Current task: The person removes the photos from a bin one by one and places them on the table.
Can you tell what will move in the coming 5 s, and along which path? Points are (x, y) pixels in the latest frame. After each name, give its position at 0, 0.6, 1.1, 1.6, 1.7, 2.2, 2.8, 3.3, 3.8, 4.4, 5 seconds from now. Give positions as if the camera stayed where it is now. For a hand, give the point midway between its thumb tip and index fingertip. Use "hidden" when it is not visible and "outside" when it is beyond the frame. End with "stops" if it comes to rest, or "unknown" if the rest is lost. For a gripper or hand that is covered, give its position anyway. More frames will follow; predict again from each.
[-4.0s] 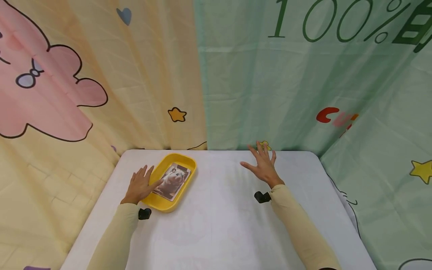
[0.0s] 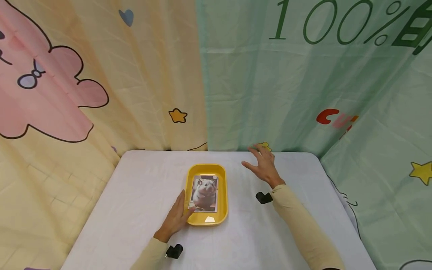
white hamster photo: (205, 194) (205, 194) (205, 194) (205, 194) (205, 194) (202, 194) (203, 202) (205, 201) (207, 201) (210, 196) (230, 182)
right hand: (245, 156) (225, 166) (211, 174) (200, 182) (200, 183) (200, 189) (200, 190) (205, 189) (205, 188) (214, 182) (233, 168)

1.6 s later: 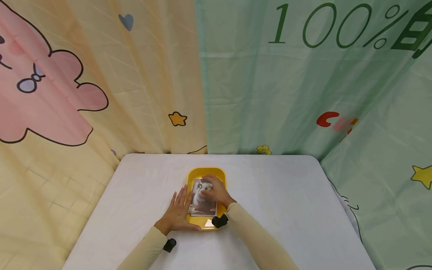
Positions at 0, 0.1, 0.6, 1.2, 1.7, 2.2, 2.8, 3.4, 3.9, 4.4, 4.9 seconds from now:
white hamster photo: (203, 197) (203, 197) (202, 197) (204, 207) (205, 207) (207, 206) (211, 199) (229, 185) (244, 179) stops
right hand: (200, 185) (200, 186) (200, 192) (200, 194) (205, 192) (205, 192) (214, 185) (233, 171) (248, 165) (248, 168) (245, 168)

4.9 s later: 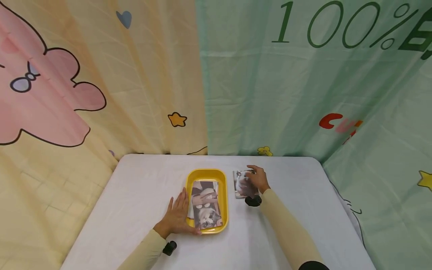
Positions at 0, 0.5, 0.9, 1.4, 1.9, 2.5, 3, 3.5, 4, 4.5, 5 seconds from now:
pinkish-brown animal photo: (207, 211) (207, 211) (207, 211) (206, 212) (202, 215) (203, 213) (212, 206) (224, 197) (245, 189) (271, 184) (272, 185)
right hand: (246, 170) (222, 176) (203, 187) (202, 192) (202, 199) (205, 198) (216, 191) (229, 181) (249, 174) (274, 170) (277, 171)

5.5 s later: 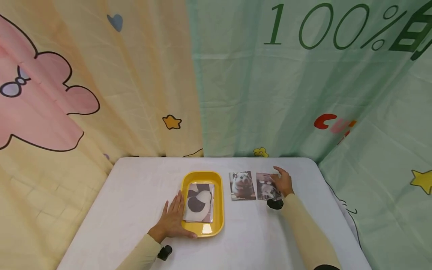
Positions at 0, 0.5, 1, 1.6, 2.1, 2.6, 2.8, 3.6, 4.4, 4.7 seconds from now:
black-and-white panda photo: (198, 202) (198, 202) (198, 202) (198, 202) (198, 202) (197, 208) (198, 214) stops
right hand: (272, 172) (252, 174) (228, 177) (207, 183) (199, 186) (197, 194) (195, 201) (197, 196) (197, 195) (198, 192)

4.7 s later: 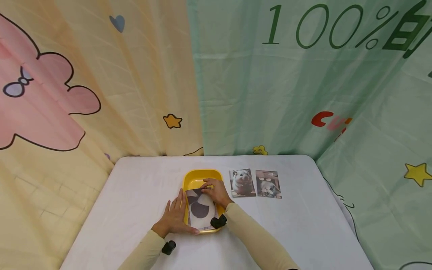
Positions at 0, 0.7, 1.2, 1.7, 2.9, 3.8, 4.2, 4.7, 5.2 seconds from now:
black-and-white panda photo: (200, 208) (209, 199) (231, 188) (262, 183) (295, 189) stops
right hand: (199, 190) (212, 181) (234, 171) (265, 165) (301, 171) (259, 175) (239, 176) (223, 178) (211, 184)

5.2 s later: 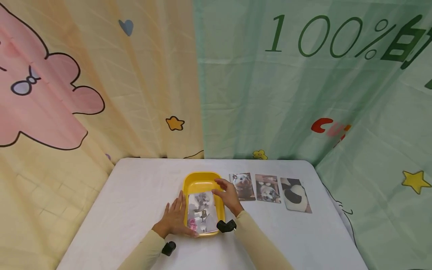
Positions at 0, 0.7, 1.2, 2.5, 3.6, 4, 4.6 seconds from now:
pale gray kitten photo: (203, 213) (201, 213) (202, 214) (211, 203) (246, 207) (245, 222) (243, 224)
right hand: (212, 186) (199, 198) (199, 197) (217, 185) (251, 188) (248, 202) (248, 200)

